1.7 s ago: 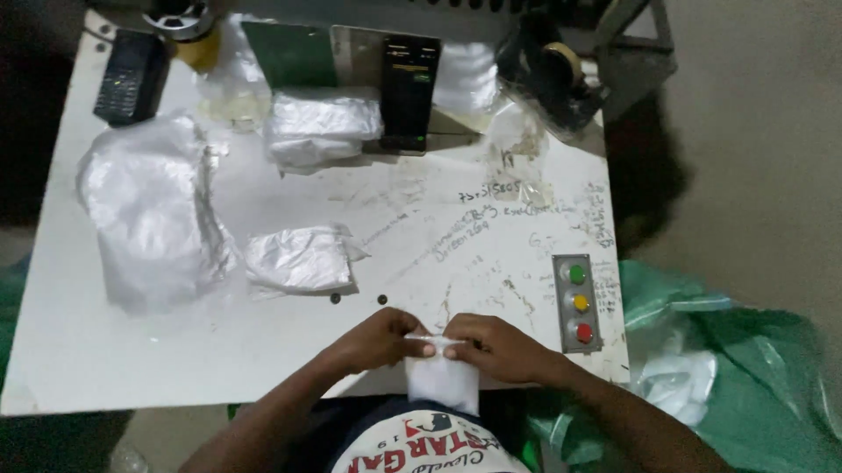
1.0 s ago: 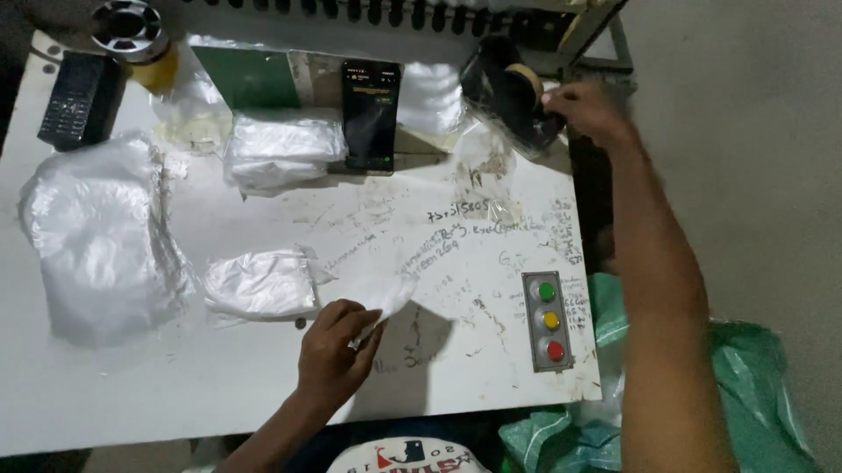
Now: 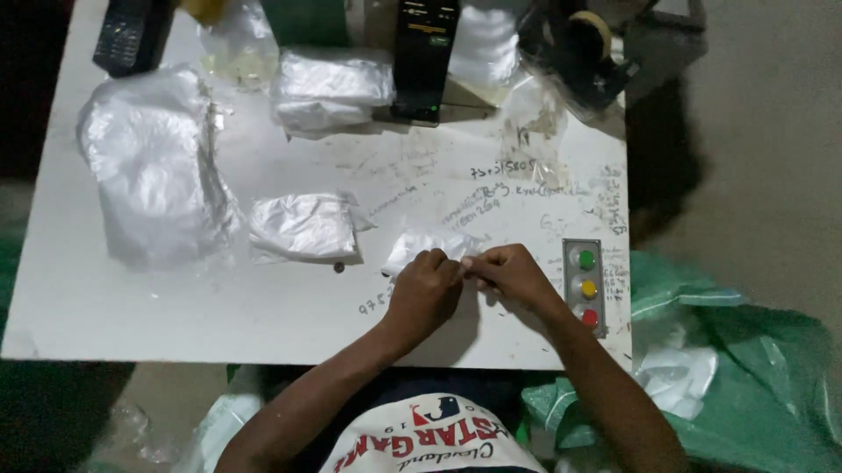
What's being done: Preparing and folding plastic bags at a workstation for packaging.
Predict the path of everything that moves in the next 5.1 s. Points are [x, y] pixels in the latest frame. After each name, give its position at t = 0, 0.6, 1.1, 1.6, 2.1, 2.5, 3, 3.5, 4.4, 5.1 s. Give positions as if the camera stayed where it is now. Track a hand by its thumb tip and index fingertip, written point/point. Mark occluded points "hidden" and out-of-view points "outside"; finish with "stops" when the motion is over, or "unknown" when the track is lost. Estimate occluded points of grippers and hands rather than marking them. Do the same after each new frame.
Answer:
folded plastic bag packet: [428, 250] [466, 242] [474, 235] stops
folded plastic bag packet: [304, 227] [295, 230] [384, 292] [369, 283] [348, 312] [381, 322] [383, 325] [349, 260] [372, 230] [446, 261]
left hand: [457, 273]/[452, 272] [312, 256]/[311, 252] [351, 279]/[344, 257] [293, 295]/[289, 274] [325, 281]/[328, 265] [361, 288]/[365, 275] [363, 297]/[360, 298] [325, 263]/[322, 271] [381, 260]/[376, 253] [437, 276]/[437, 282]
right hand: [463, 262]/[469, 276] [465, 252]/[484, 220] [388, 313]/[403, 265] [324, 317]/[322, 259] [353, 288]/[345, 262] [388, 276]/[385, 276] [387, 287]/[390, 280] [576, 98]/[575, 98] [610, 130]/[633, 119] [438, 270]/[461, 228]

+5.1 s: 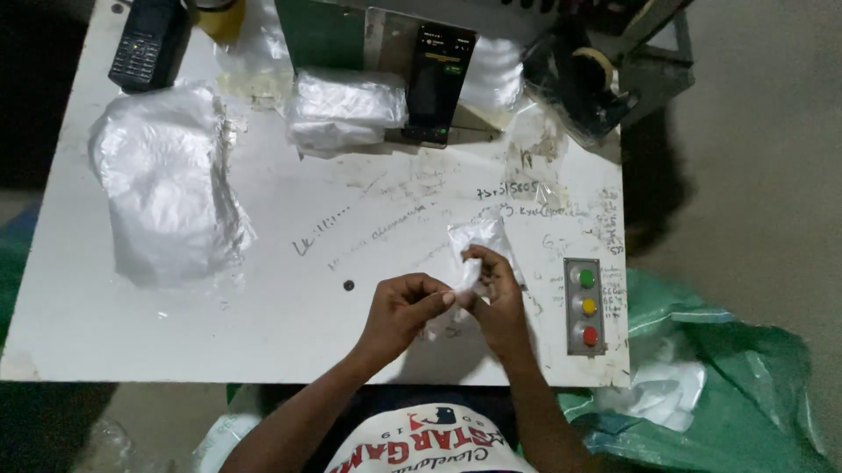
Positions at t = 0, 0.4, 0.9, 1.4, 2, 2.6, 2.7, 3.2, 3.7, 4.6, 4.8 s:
folded plastic bag packet: [479, 239] [488, 275] [726, 404] hidden hidden hidden hidden hidden hidden hidden hidden
folded plastic bag packet: [460, 281] [488, 261] [736, 391] hidden hidden hidden hidden hidden hidden hidden hidden
folded plastic bag packet: [349, 100] [349, 100] [350, 100] [430, 240] [415, 329] [419, 357] [416, 355] [410, 337] [373, 259] [404, 259] [439, 304]
left hand: [454, 296]/[452, 302] [480, 260]/[459, 244] [370, 130]/[369, 110] [398, 212]/[401, 212] [400, 304]/[392, 285] [394, 328]/[396, 328] [398, 325]/[395, 325] [404, 315]/[393, 326] [380, 285]/[378, 277] [416, 281]/[414, 282] [429, 285]/[432, 288]
right hand: [454, 290]/[473, 249] [471, 279]/[509, 244] [700, 423]/[722, 403] [539, 304]/[554, 260] [422, 311]/[424, 279] [427, 314]/[432, 312] [426, 312]/[430, 314] [458, 307]/[439, 302] [618, 89]/[618, 84] [416, 268]/[430, 285] [436, 323]/[436, 286]

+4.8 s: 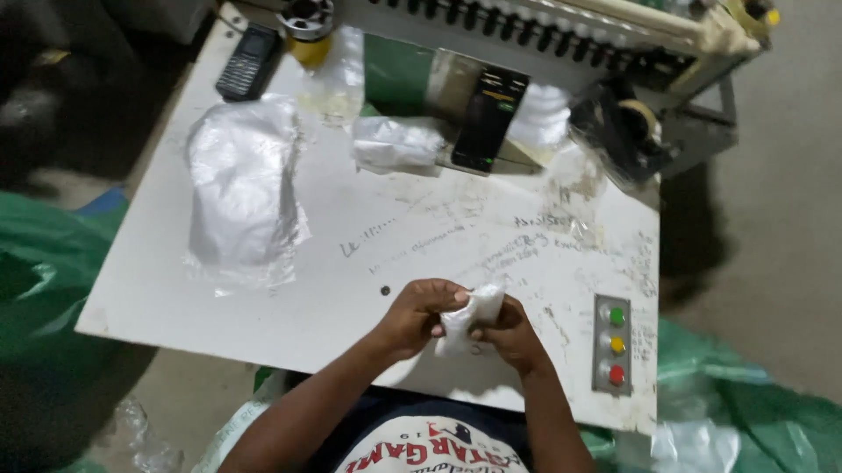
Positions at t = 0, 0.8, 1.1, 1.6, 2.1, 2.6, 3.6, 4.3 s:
folded plastic bag packet: [397, 143] [462, 284] [453, 321] [457, 311] [453, 323] [452, 352] [434, 288] [426, 250]
left hand: [467, 294]/[468, 298] [448, 259]/[439, 252] [439, 314]/[414, 273] [495, 341]/[476, 284] [443, 290]/[442, 273] [446, 321]/[443, 314] [416, 287]/[410, 289] [425, 272]/[422, 270]
right hand: [466, 337]/[469, 302] [557, 337]/[574, 304] [468, 321]/[488, 288] [424, 324]/[429, 265] [458, 294]/[464, 275] [453, 329]/[457, 310] [677, 180]/[639, 181] [679, 159]/[677, 169]

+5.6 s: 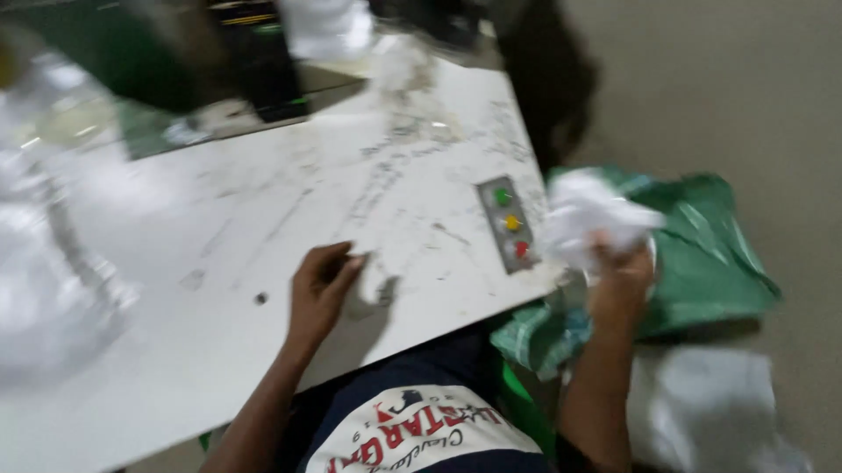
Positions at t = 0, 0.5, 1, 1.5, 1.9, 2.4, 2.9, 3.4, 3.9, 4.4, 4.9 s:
stack of translucent plastic bags: [27, 65] [27, 65] [27, 65] [40, 13] outside [163, 288] [295, 328] [247, 247] [237, 272] [250, 274] [295, 287]
stack of translucent plastic bags: [326, 26] [326, 26] [326, 26] outside [366, 136] [377, 191] stops
left hand: [359, 259]/[348, 243] [167, 211]/[189, 215] outside/[39, 108] [28, 49]/[48, 38] outside [167, 316]/[138, 329] [279, 318]/[276, 291] [273, 276]/[254, 248] [235, 283]/[221, 267] [250, 297]/[234, 278] [115, 320]/[92, 310]
right hand: [587, 228]/[612, 227] [528, 210]/[532, 201] [307, 4]/[349, 23] [314, 31]/[311, 11] [393, 206]/[363, 158] [432, 191]/[462, 144] [341, 249]/[308, 269] [279, 274]/[276, 246] [299, 320]/[288, 224] [267, 292]/[265, 271] [304, 302]/[295, 264]

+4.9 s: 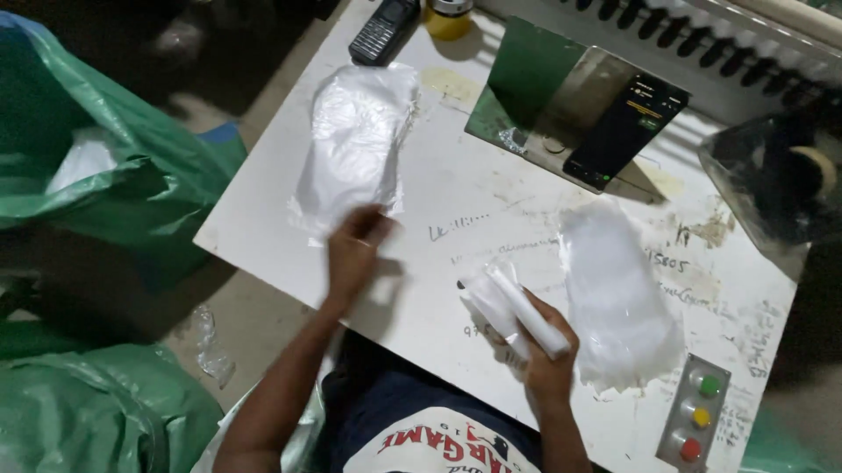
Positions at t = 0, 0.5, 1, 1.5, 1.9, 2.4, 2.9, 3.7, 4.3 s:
stack of translucent plastic bags: [516, 310] [551, 338] [535, 329] [520, 336] [591, 342] [539, 329] [520, 307] [531, 267] [491, 247]
single clear plastic bag: hidden [443, 232] [495, 288] [516, 278] [549, 287] [522, 258] [512, 279] [525, 248] [491, 247]
left hand: [389, 225]/[383, 208] [436, 260]/[441, 255] [456, 256]/[481, 287] [491, 304]/[489, 295] [488, 299]/[495, 289] [479, 267]/[480, 250] [488, 281]/[486, 279] [541, 296]/[545, 295] [517, 325]/[518, 316]
right hand: [511, 326]/[524, 294] [558, 344]/[571, 322] [551, 357]/[526, 324] [532, 349]/[541, 312] [597, 352]/[604, 338] [522, 367]/[539, 322] [525, 308]/[523, 289] [549, 297]/[553, 275] [518, 263]/[494, 265]

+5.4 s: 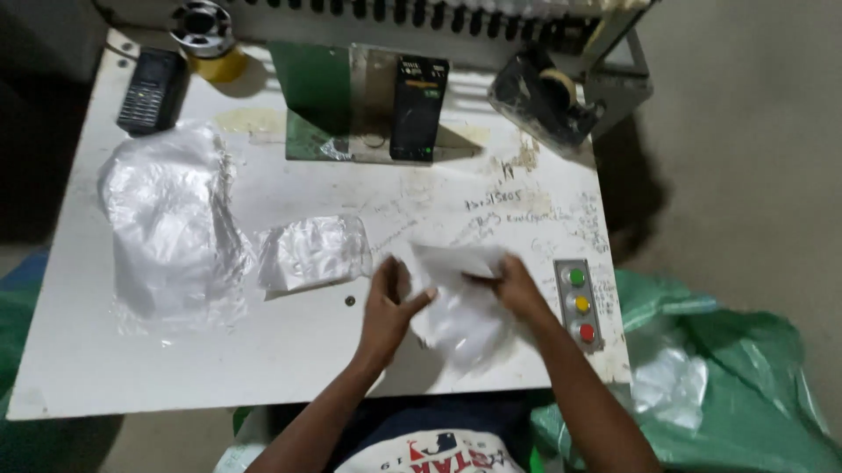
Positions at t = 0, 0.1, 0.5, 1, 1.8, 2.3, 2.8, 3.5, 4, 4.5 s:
stack of translucent plastic bags: [460, 302] [452, 300] [462, 280] [440, 277] [435, 299] [443, 324] [538, 299] [549, 292] [473, 302] [483, 258]
single clear plastic bag: hidden hidden hidden hidden hidden [225, 255] [453, 285] [454, 273] [452, 278] [470, 241]
left hand: [440, 287]/[388, 257] [472, 301]/[452, 288] [433, 284]/[449, 280] [417, 271]/[408, 255] [315, 277]/[296, 258] [237, 276]/[224, 267] [409, 268]/[440, 286] [426, 281]/[421, 272] [436, 291]/[441, 277] [472, 268]/[476, 261]
right hand: [468, 291]/[464, 275] [444, 299]/[445, 282] [468, 297]/[460, 291] [442, 337]/[446, 268] [437, 299]/[442, 289] [442, 325]/[439, 304] [531, 324]/[530, 306] [528, 293]/[545, 271] [468, 326]/[474, 303] [487, 276]/[486, 265]

